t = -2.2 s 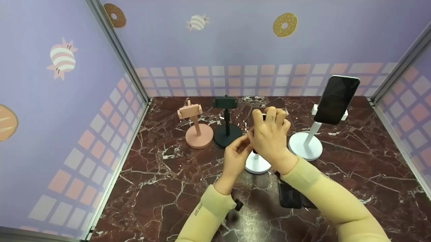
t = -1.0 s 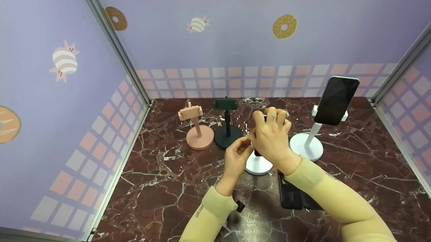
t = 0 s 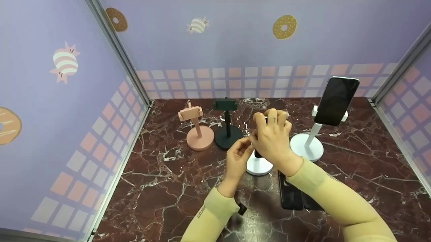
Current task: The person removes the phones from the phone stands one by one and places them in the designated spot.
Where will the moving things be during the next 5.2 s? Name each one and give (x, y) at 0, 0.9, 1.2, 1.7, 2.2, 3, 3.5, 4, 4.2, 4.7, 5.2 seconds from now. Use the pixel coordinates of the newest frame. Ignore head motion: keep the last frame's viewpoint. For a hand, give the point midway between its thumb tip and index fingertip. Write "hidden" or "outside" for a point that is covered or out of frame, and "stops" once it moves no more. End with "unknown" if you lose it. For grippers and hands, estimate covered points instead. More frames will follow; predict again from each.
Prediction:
black phone with silver edge: (270, 136) (270, 137) (270, 137) (270, 138) (268, 138) (266, 140) (266, 141) (269, 144) (270, 145) (274, 146) (280, 147)
right hand: (255, 123) (256, 124) (256, 124) (255, 125) (252, 125) (252, 128) (251, 131) (254, 133) (254, 134) (260, 133) (267, 134)

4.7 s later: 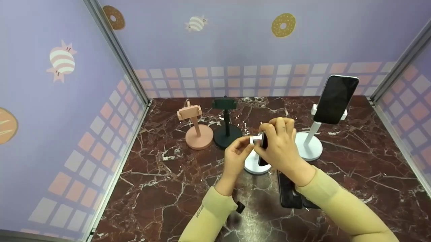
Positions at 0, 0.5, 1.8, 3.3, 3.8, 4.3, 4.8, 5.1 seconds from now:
black phone with silver edge: (273, 145) (279, 145) (300, 152) (326, 168) (331, 175) (335, 180) (337, 183) (336, 185)
right hand: (260, 132) (266, 133) (288, 138) (316, 150) (319, 156) (320, 162) (320, 166) (319, 167)

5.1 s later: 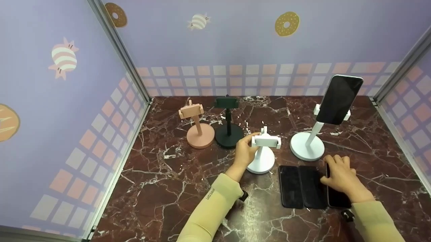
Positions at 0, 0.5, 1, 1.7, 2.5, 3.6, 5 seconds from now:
white phone stand: (261, 152) (261, 151) (262, 141) (261, 129) stops
left hand: (258, 136) (258, 135) (259, 125) (258, 115) stops

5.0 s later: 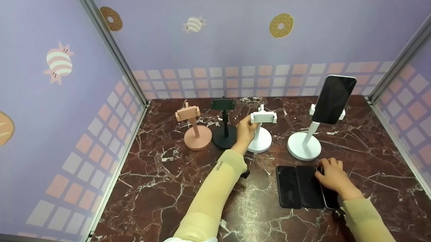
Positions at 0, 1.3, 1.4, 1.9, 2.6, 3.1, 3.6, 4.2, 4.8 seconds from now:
black phone with pale green edge: (334, 99) (334, 99) (334, 99) (334, 99) (334, 99) (333, 101) (334, 101) (333, 103) (299, 115)
pale blue phone stand: (311, 132) (311, 132) (311, 132) (311, 132) (311, 132) (310, 133) (311, 133) (307, 140) (280, 151)
left hand: (257, 116) (256, 126) (260, 127) (295, 123) (309, 106) (310, 106) (311, 107) (308, 112) (276, 124)
right hand: (314, 166) (317, 160) (319, 156) (333, 132) (340, 108) (337, 108) (336, 109) (337, 114) (305, 125)

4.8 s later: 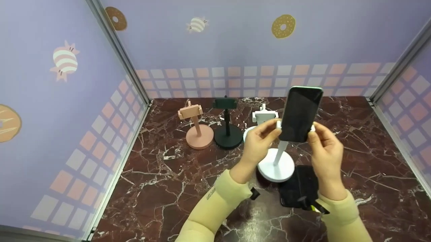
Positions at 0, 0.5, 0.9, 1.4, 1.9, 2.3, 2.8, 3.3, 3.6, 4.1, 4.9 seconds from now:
black phone with pale green edge: (300, 114) (275, 122) (271, 126) stops
pale blue phone stand: (281, 150) (264, 154) (261, 156) stops
left hand: (277, 123) (256, 130) (252, 134) stops
right hand: (306, 124) (284, 129) (279, 133) (279, 135) (279, 133) (279, 124) (273, 113) (255, 112) (249, 112) (248, 113) (255, 110)

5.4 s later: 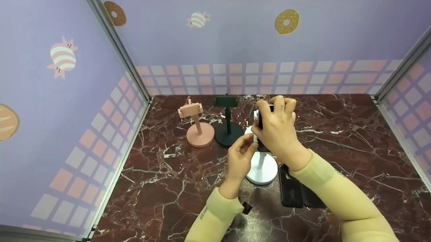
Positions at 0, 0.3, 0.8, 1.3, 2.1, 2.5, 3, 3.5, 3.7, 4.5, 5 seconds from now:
black phone with pale green edge: (273, 128) (274, 127) (275, 129) (275, 130) (276, 130) (276, 131) (274, 132) (274, 133) (273, 133) (274, 135) (276, 137)
right hand: (256, 110) (257, 111) (258, 113) (259, 113) (260, 115) (261, 115) (259, 118) (258, 119) (258, 120) (259, 122) (261, 123)

